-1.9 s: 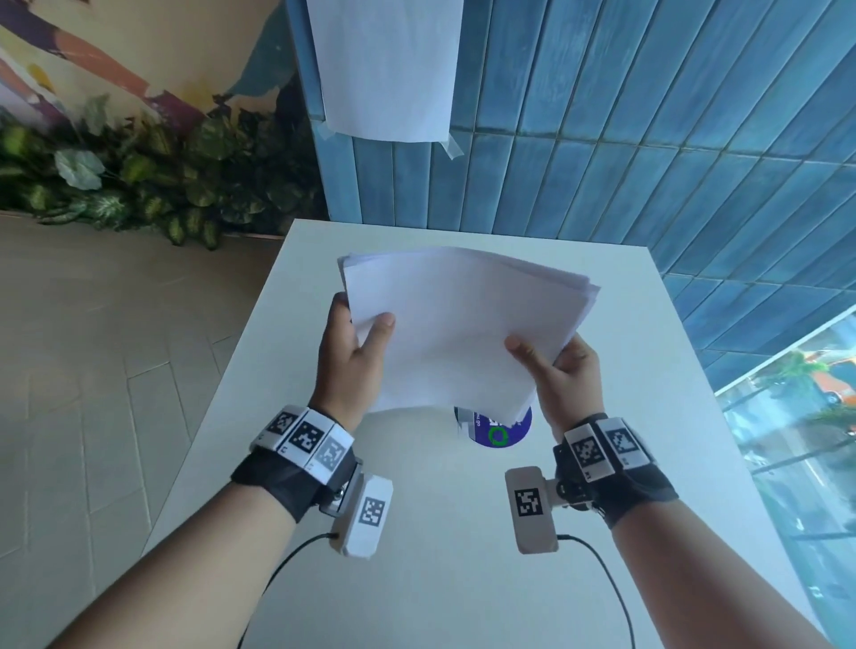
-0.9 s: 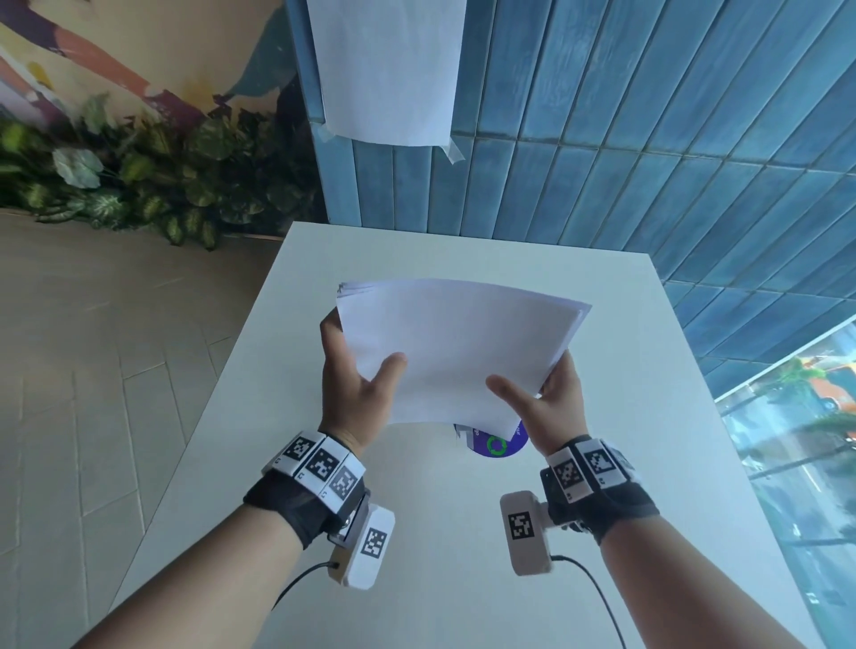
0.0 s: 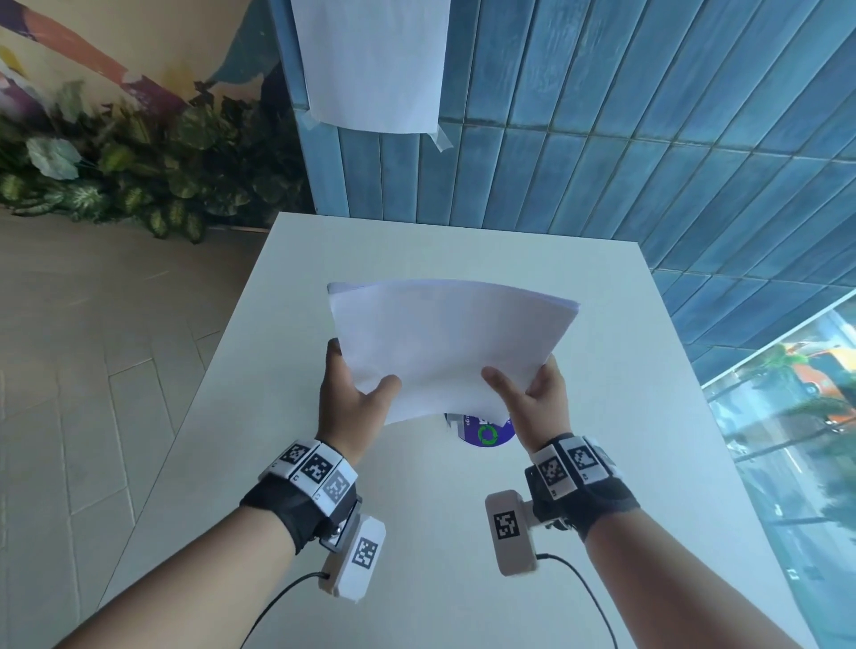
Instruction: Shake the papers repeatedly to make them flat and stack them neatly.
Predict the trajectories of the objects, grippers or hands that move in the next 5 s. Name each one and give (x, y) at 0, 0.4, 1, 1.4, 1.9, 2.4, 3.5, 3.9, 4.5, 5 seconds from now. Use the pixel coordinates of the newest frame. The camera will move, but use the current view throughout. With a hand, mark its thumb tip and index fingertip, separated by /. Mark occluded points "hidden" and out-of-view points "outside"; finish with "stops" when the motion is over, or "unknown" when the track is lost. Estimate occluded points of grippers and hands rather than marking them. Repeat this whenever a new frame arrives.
stack of white paper: (448, 348) (447, 334) (442, 344) (446, 349) (418, 374) (454, 363) (464, 366) (454, 371) (460, 359) (455, 363)
left hand: (389, 379)/(371, 337) (386, 362)/(370, 329) (385, 385)/(357, 359) (371, 376)/(367, 354) (363, 328)/(369, 319) (359, 333)/(356, 315) (384, 374)/(362, 348) (371, 387)/(351, 362) (379, 383)/(363, 370) (370, 390)/(359, 385)
right hand: (490, 369)/(502, 348) (493, 360)/(501, 346) (488, 387)/(488, 384) (491, 380)/(494, 384) (484, 321)/(515, 277) (529, 341)/(534, 335) (538, 383)/(546, 374) (525, 389)/(538, 377) (526, 387)/(539, 369) (528, 388)/(539, 369)

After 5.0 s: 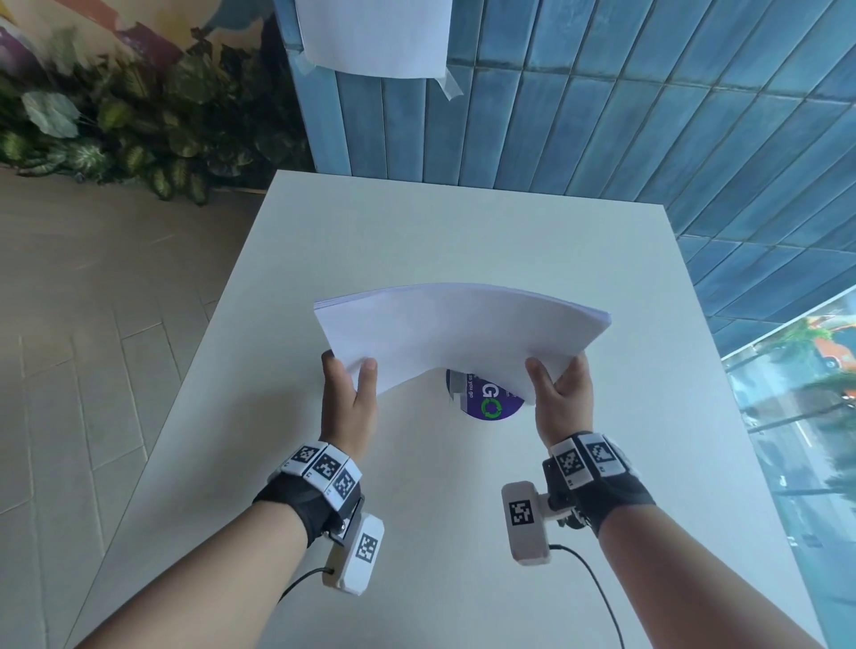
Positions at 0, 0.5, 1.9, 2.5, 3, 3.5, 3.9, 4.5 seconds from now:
stack of white paper: (457, 333) (474, 327) (447, 342) (474, 321) (474, 320) (490, 297) (493, 395) (497, 405)
left hand: (367, 360)/(356, 355) (371, 342)/(367, 340) (372, 294)/(353, 268) (402, 300)/(385, 272) (407, 349)/(372, 320) (404, 349)/(395, 355) (432, 417)/(422, 428) (426, 427)/(427, 430)
right hand: (536, 362)/(548, 341) (560, 349)/(561, 338) (538, 316)/(535, 309) (544, 332)/(555, 318) (512, 371)/(526, 343) (540, 368)/(539, 354) (553, 440)/(552, 436) (554, 446)/(559, 440)

